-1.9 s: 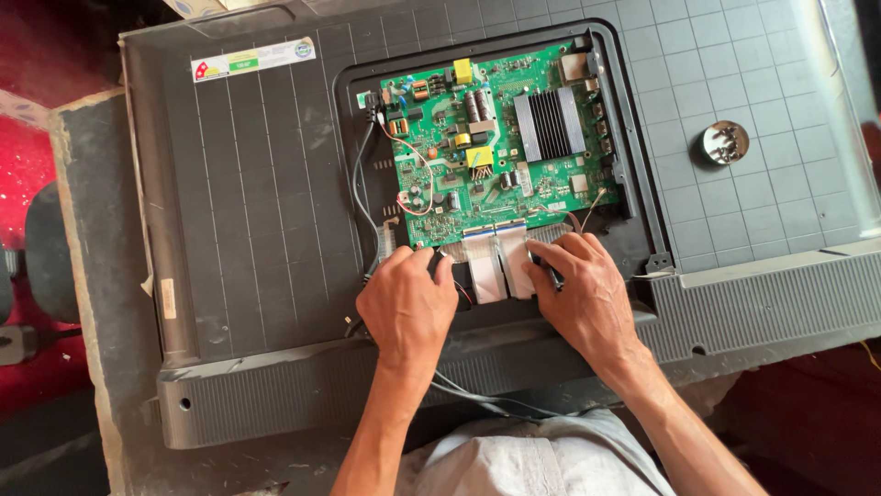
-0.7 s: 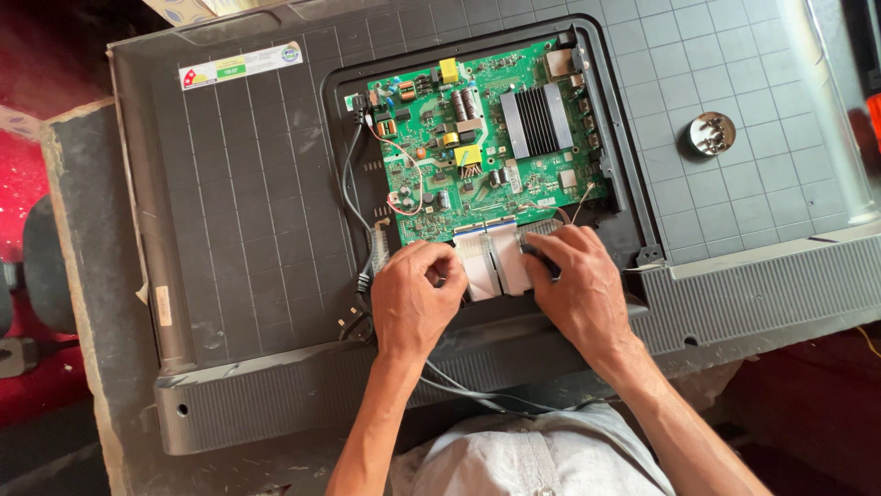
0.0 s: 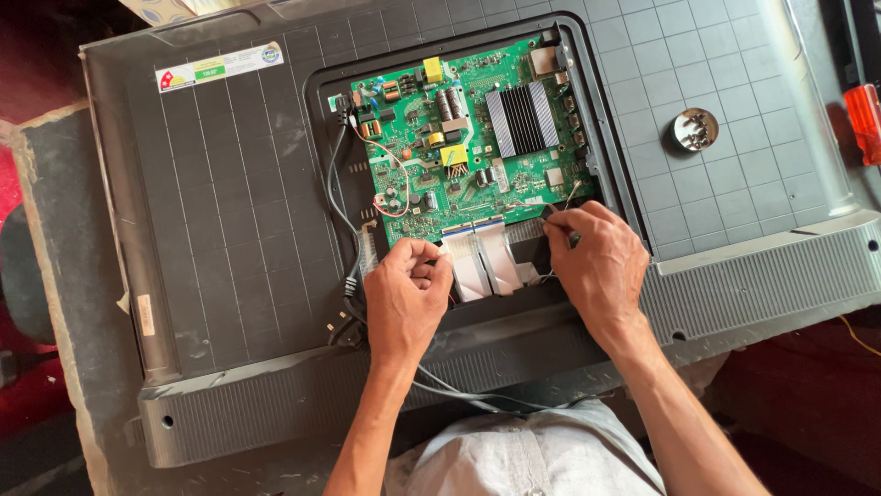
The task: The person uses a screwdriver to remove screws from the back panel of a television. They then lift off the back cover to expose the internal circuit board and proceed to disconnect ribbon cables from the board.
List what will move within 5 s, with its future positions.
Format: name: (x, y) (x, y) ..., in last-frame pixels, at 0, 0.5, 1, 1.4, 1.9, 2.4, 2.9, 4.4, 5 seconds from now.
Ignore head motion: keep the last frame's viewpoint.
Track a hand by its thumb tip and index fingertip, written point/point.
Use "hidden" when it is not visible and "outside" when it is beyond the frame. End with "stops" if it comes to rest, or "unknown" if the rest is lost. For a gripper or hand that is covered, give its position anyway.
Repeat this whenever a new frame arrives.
left hand: (449, 256)/(439, 258) (454, 269)/(433, 256) (452, 268)/(432, 241) (451, 268)/(422, 233) (461, 282)/(427, 246) (457, 273)/(424, 239) (462, 276)/(430, 247) (445, 265)/(427, 245) (446, 264)/(434, 250)
right hand: (550, 226)/(554, 219) (545, 225)/(554, 220) (548, 219)/(558, 222) (546, 220)/(555, 221) (536, 225)/(549, 218) (534, 234)/(541, 225) (516, 276)/(523, 256) (528, 243)/(539, 218) (544, 224)/(550, 218)

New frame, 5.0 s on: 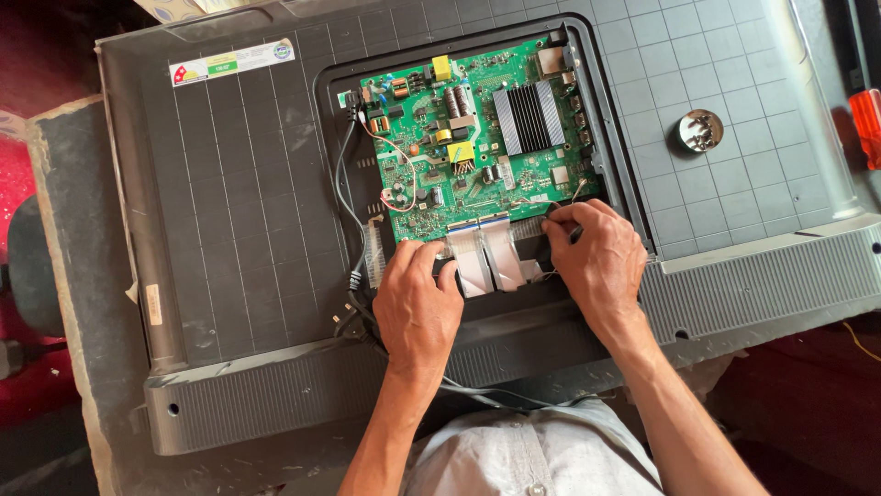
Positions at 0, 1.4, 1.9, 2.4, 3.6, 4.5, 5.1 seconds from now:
left hand: (452, 263)/(439, 248) (487, 287)/(512, 256) (486, 287)/(511, 258) (473, 266)/(477, 243) (485, 262)/(475, 261) (479, 278)/(479, 275) (492, 264)/(484, 266)
right hand: (549, 224)/(556, 219) (534, 236)/(540, 243) (518, 245)/(525, 261) (554, 218)/(558, 214) (508, 234)/(506, 217) (508, 241)/(501, 210) (528, 226)/(529, 215)

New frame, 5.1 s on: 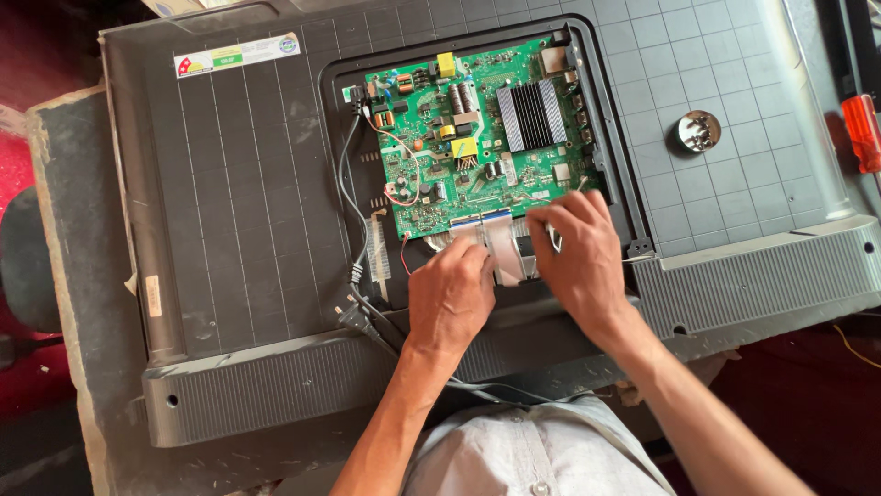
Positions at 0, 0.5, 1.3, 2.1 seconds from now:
left hand: (492, 262)/(484, 264) (476, 256)/(468, 250) (445, 251)/(434, 241) (439, 252)/(434, 258)
right hand: (527, 224)/(528, 213) (502, 254)/(516, 243) (474, 233)/(472, 227) (482, 236)/(480, 221)

